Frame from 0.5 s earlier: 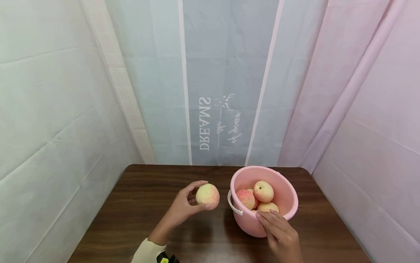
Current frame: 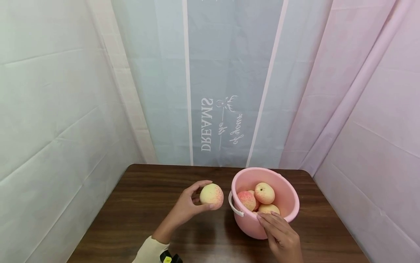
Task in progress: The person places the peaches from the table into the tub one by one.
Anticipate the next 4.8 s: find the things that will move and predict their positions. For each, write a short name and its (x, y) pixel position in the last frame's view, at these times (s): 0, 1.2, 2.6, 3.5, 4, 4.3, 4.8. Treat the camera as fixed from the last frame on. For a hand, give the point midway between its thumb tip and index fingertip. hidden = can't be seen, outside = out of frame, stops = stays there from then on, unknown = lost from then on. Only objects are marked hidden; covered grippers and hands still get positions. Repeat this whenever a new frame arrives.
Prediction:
yellow and pink peach: (212, 197) (222, 195) (237, 191) (246, 190) (250, 190) (254, 190) (255, 190)
left hand: (216, 196) (228, 193) (242, 189) (250, 188) (255, 188) (258, 188) (260, 189)

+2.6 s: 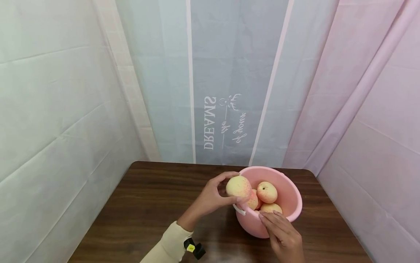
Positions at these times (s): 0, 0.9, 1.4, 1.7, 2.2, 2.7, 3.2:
yellow and pink peach: (238, 189) (247, 188) (252, 189) (255, 189) (256, 189) (270, 208) (270, 208)
left hand: (244, 188) (252, 187) (257, 187) (260, 187) (262, 188) (265, 188) (260, 186)

